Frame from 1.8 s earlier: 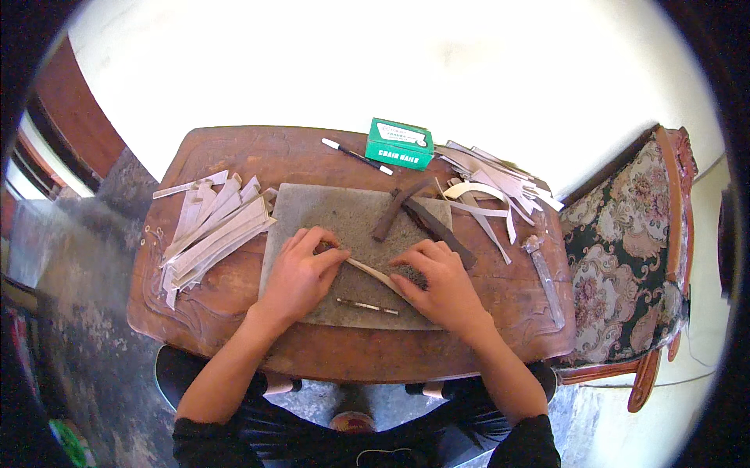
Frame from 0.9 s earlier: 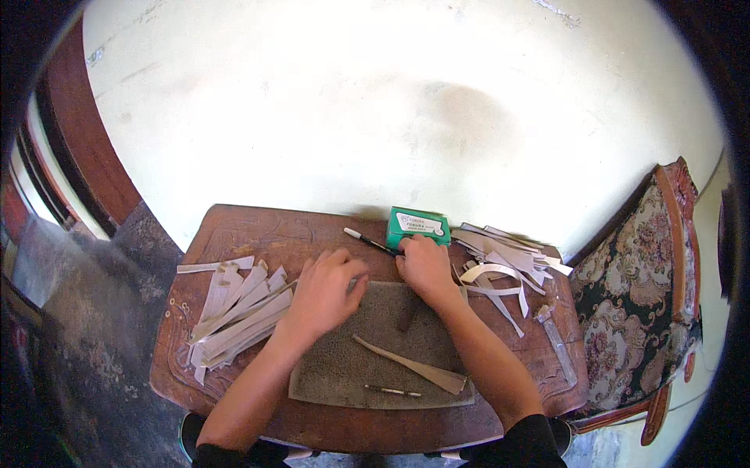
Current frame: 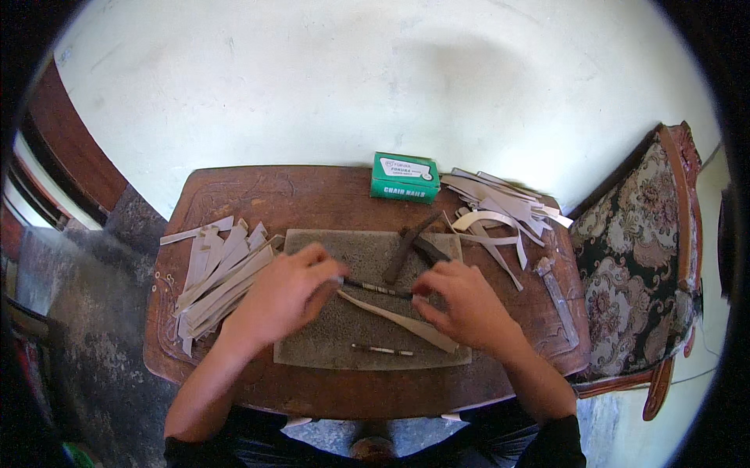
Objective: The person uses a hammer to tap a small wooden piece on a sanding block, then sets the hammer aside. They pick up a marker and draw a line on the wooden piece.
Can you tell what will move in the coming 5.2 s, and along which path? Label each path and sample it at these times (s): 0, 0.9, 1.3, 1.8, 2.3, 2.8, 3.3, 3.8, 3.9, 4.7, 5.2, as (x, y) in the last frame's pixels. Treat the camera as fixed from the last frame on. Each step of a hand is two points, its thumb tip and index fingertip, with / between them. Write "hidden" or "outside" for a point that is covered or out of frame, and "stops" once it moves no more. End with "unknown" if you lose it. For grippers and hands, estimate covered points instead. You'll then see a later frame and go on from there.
black marker with white end: (377, 288) (390, 336) (385, 335) (385, 335) (385, 335) (385, 335) (385, 335) (385, 335) (384, 334) (402, 318) (406, 313)
white marker cap: (336, 278) hidden hidden (346, 325) (346, 325) (346, 325) (346, 325) (346, 325) (353, 328) (377, 320) (375, 314)
dark hammer: (422, 246) (422, 246) (438, 256) (428, 245) (404, 179) (392, 185) (389, 192) (395, 196) stops
small metal punch: (382, 350) (382, 350) (385, 348) (365, 287) (344, 205) (348, 217) stops
left hand: (330, 287)/(340, 274) (368, 358)/(371, 346) (370, 354)/(371, 344) (342, 290)/(343, 282) (333, 205)/(333, 200) (332, 216)/(335, 210) (323, 224)/(328, 216) (353, 331)/(355, 318) (355, 338)/(357, 325) (368, 328)/(373, 316) (365, 324)/(365, 318)
right hand: (419, 303)/(421, 293) (443, 321)/(448, 307) (448, 285)/(459, 262) (447, 275)/(458, 252) (426, 212)/(436, 191) (413, 211)/(419, 187) (412, 216)/(415, 193) (409, 305)/(410, 286) (408, 337)/(409, 320) (415, 327)/(410, 312) (417, 323)/(411, 310)

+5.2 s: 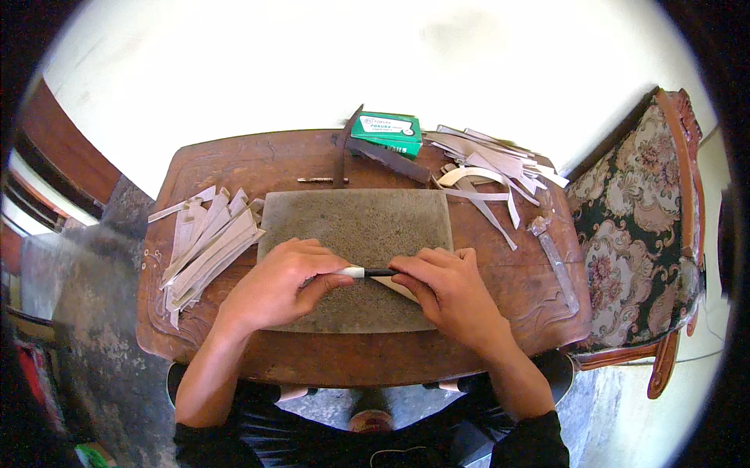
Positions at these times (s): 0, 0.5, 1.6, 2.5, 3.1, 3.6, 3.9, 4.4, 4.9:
black marker with white end: (387, 271) (439, 243) (472, 268) (436, 261) (472, 266) (435, 283) (414, 291) (414, 297) (414, 298)
white marker cap: (353, 271) (315, 253) (331, 241) stops
tapered tan strip: (396, 287) (396, 287) (406, 289) (373, 249) (380, 233) (370, 281) (373, 282) stops
left hand: (343, 284)/(344, 278) (315, 266)/(318, 254) (334, 281)/(338, 273) (374, 320)/(369, 312) (325, 273)/(327, 250) (332, 286)/(342, 264) (333, 283)/(341, 266) stops
right hand: (398, 281)/(392, 268) (444, 254)/(441, 238) (447, 250)/(431, 249) (383, 278)/(415, 227) (422, 275)/(431, 241) (419, 305)/(412, 281) (398, 302)/(392, 278) (411, 303)/(394, 281) (402, 291)/(391, 272)

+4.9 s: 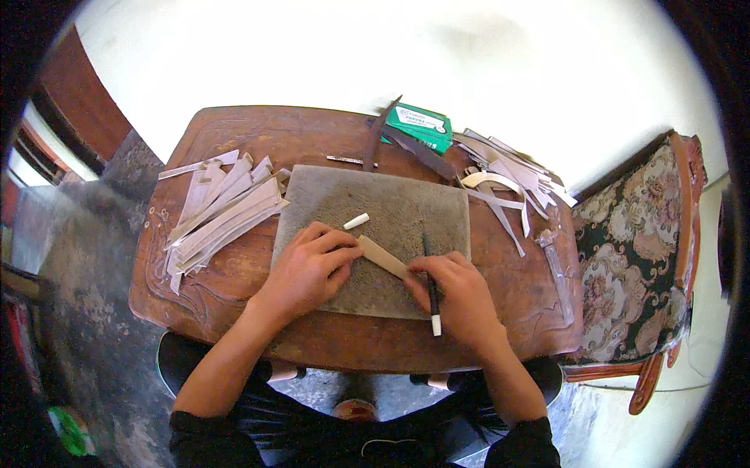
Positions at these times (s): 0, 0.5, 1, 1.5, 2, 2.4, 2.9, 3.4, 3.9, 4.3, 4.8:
black marker with white end: (431, 288) (420, 239) (422, 254) stops
tapered tan strip: (394, 266) (390, 261) (371, 250) stops
right hand: (421, 280)/(413, 260) (401, 222)/(385, 218) (375, 247)/(386, 236) (380, 252)/(394, 249) (377, 252)/(392, 248) (377, 251)/(389, 248) (377, 252)/(390, 248) (379, 249)/(392, 242) (378, 254)/(393, 250) stops

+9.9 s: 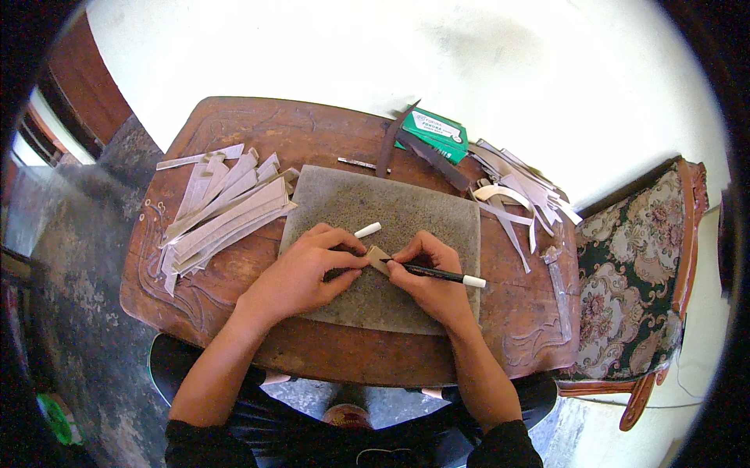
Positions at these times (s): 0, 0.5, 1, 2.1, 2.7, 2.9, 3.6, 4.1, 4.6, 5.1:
black marker with white end: (434, 273) (442, 268) (439, 278) (436, 278) (448, 279) (446, 288) (441, 284) (440, 283) (440, 284) (456, 287)
tapered tan strip: (381, 261) (387, 266) (384, 265) (382, 263) (388, 267) (387, 266) (385, 266) (385, 265) (385, 265) (393, 271)
right hand: (390, 266)/(403, 263) (397, 259)/(410, 259) (396, 271)/(410, 269) (393, 271)/(407, 268) (401, 270)/(415, 266) (401, 277)/(416, 273) (399, 274)/(412, 274) (398, 276)/(413, 273) (398, 276)/(413, 273) (412, 275)/(425, 268)

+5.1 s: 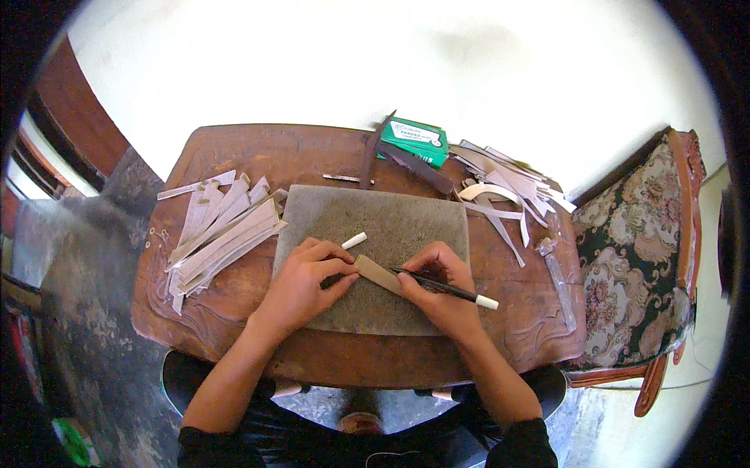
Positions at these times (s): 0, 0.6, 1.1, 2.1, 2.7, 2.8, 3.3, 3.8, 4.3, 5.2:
black marker with white end: (445, 288) (437, 290) (437, 290) (438, 291) (448, 291) (454, 294) (447, 293) (446, 295) (445, 294) (454, 305)
left hand: (351, 281)/(352, 271) (345, 298)/(353, 274) (344, 293)/(354, 272) (344, 294)/(355, 270) (356, 307)/(369, 278) stops
right hand: (401, 280)/(412, 272) (397, 286)/(411, 282) (395, 286)/(410, 282) (396, 287)/(409, 282) (406, 282)/(417, 273) (407, 284)/(419, 273) (405, 290)/(419, 284) (405, 289)/(419, 286) (403, 289)/(417, 284) (409, 297)/(422, 289)

